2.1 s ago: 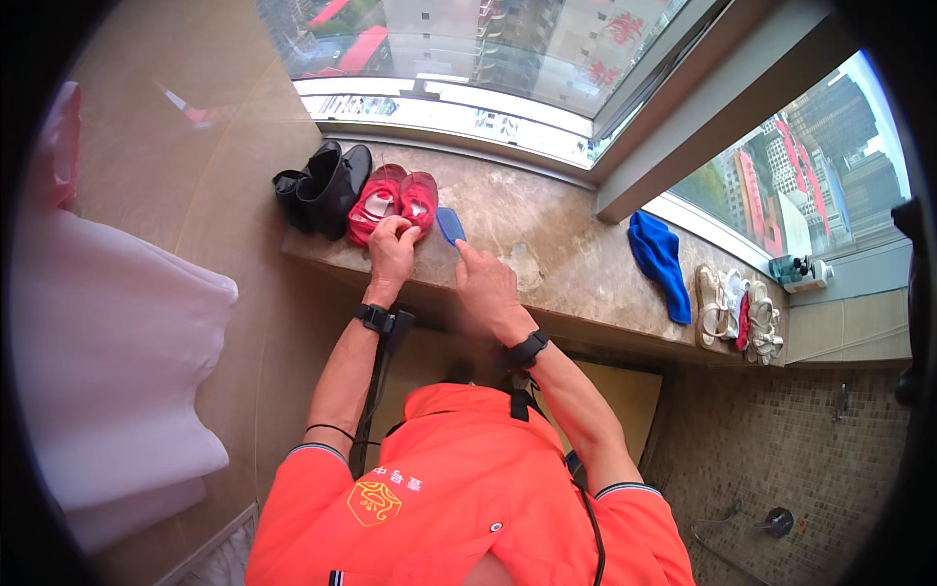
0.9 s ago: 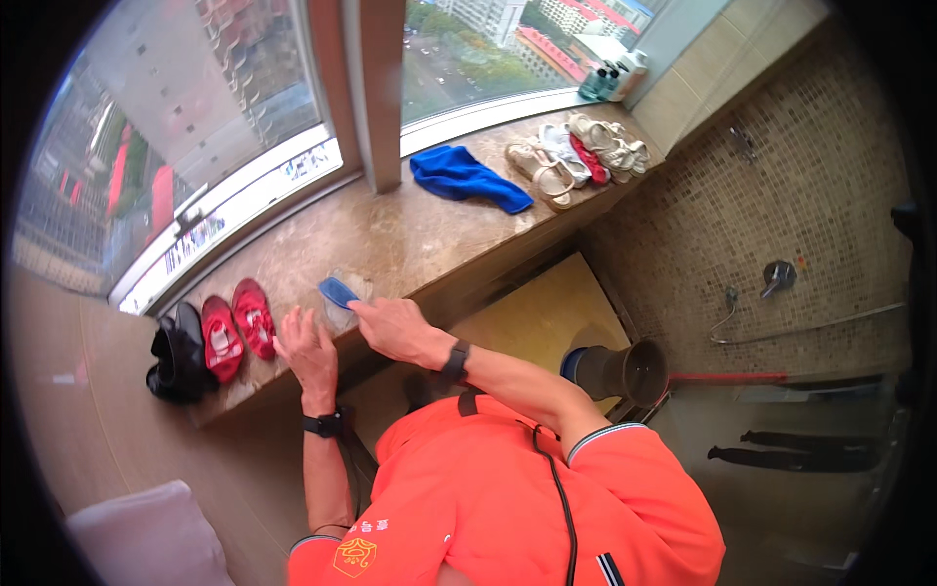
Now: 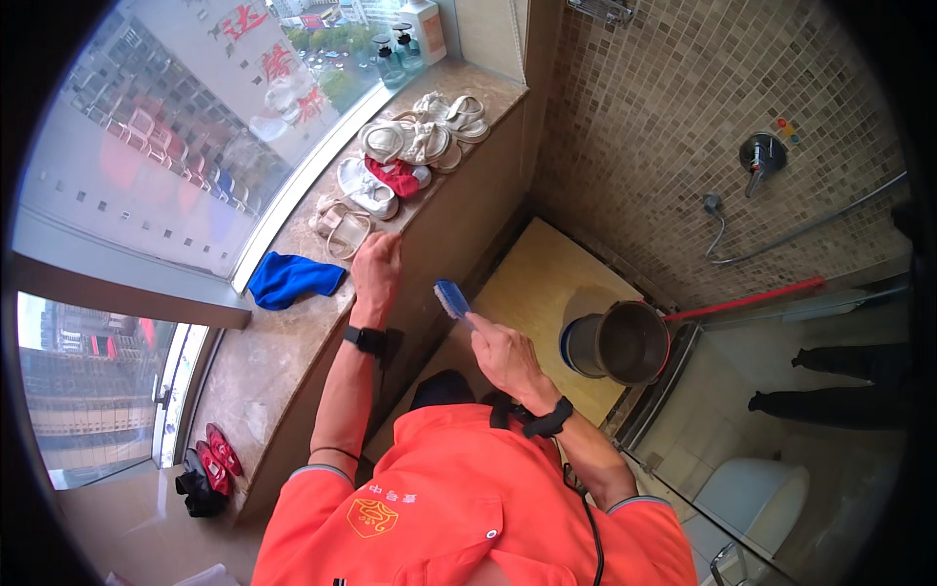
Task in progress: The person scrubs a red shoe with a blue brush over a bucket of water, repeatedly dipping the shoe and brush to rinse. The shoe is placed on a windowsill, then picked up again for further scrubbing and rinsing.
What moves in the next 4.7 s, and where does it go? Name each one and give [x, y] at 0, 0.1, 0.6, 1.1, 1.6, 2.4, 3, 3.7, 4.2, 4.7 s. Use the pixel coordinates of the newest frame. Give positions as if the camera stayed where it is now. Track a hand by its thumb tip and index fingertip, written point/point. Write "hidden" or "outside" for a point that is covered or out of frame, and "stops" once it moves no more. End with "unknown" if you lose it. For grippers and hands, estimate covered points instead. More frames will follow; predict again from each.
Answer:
blue scrub brush: [452, 300] [469, 291] [466, 229] [416, 192] [542, 223] [659, 338] [674, 338] [676, 329] [661, 330] [666, 327]
small red shoe: [392, 176] [392, 176] [392, 172] [352, 150] [525, 188] [641, 320] [664, 310] [655, 313] [654, 317] [655, 309]
left hand: [399, 243]/[397, 236] [404, 225]/[398, 209] [408, 198]/[399, 176] [340, 166]/[337, 149] [507, 216]/[507, 204] [631, 315]/[629, 297] [651, 291]/[654, 289] [647, 297]/[651, 294] [644, 305]/[652, 300] [643, 299]/[657, 283]
right hand: [478, 335]/[473, 313] [493, 327]/[487, 305] [491, 261]/[486, 243] [446, 220]/[438, 205] [556, 251]/[554, 245] [663, 361]/[656, 350] [676, 359]/[674, 349] [674, 355]/[671, 346] [664, 356]/[658, 348] [667, 353]/[661, 345]

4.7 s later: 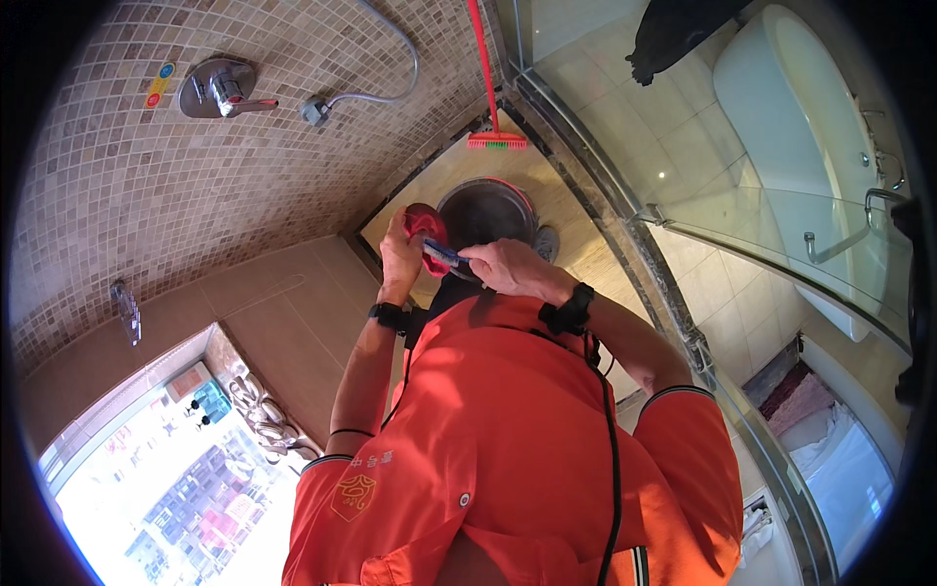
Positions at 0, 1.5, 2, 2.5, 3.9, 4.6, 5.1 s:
blue scrub brush: [441, 253] [441, 240] [431, 230] [432, 230] [410, 245] [422, 227] [422, 241]
small red shoe: [427, 236] [425, 226] [421, 226] [427, 230] [408, 242] [433, 220] [426, 237]
left hand: [419, 236]/[405, 208] [421, 235]/[407, 199] [419, 230]/[390, 200] [419, 230]/[395, 200] [367, 212]/[402, 209] [399, 203]/[427, 196] [392, 230]/[429, 219]
right hand: [473, 262]/[465, 259] [469, 252]/[463, 248] [461, 248]/[456, 238] [459, 254]/[455, 242] [438, 258]/[429, 246] [421, 244]/[425, 226] [426, 261]/[426, 244]

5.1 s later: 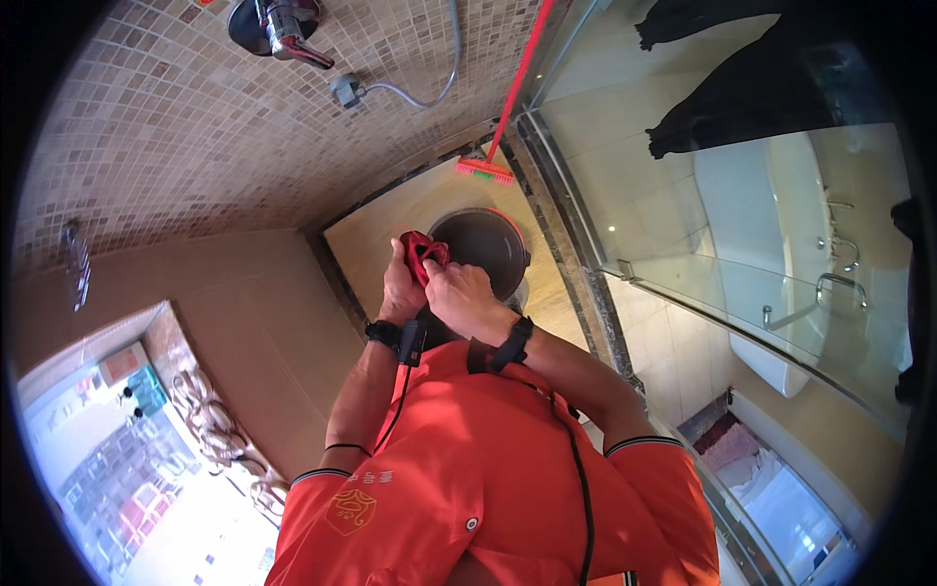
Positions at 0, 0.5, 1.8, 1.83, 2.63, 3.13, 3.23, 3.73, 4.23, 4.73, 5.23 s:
blue scrub brush: [429, 259] [467, 280] [464, 292] [464, 293] [450, 301] [451, 305] [451, 310] [454, 321] [455, 285] [464, 271] [445, 293]
small red shoe: [423, 255] [442, 265] [444, 279] [443, 276] [424, 279] [433, 272] [432, 269] [440, 274] [432, 264] [437, 259] [422, 271]
left hand: [389, 240]/[431, 238] [408, 248]/[446, 240] [410, 260]/[456, 254] [410, 261]/[456, 253] [395, 253]/[435, 256] [403, 255]/[436, 254] [404, 251]/[435, 254] [411, 258]/[442, 259] [402, 250]/[437, 248] [410, 245]/[441, 243] [381, 248]/[434, 244]
right hand: [431, 281]/[431, 263] [474, 298]/[466, 280] [478, 307]/[474, 297] [476, 304]/[471, 293] [480, 322]/[470, 310] [488, 315]/[469, 308] [490, 320]/[471, 315] [492, 321]/[472, 315] [482, 309]/[475, 293] [476, 297]/[477, 276] [470, 321]/[466, 305]

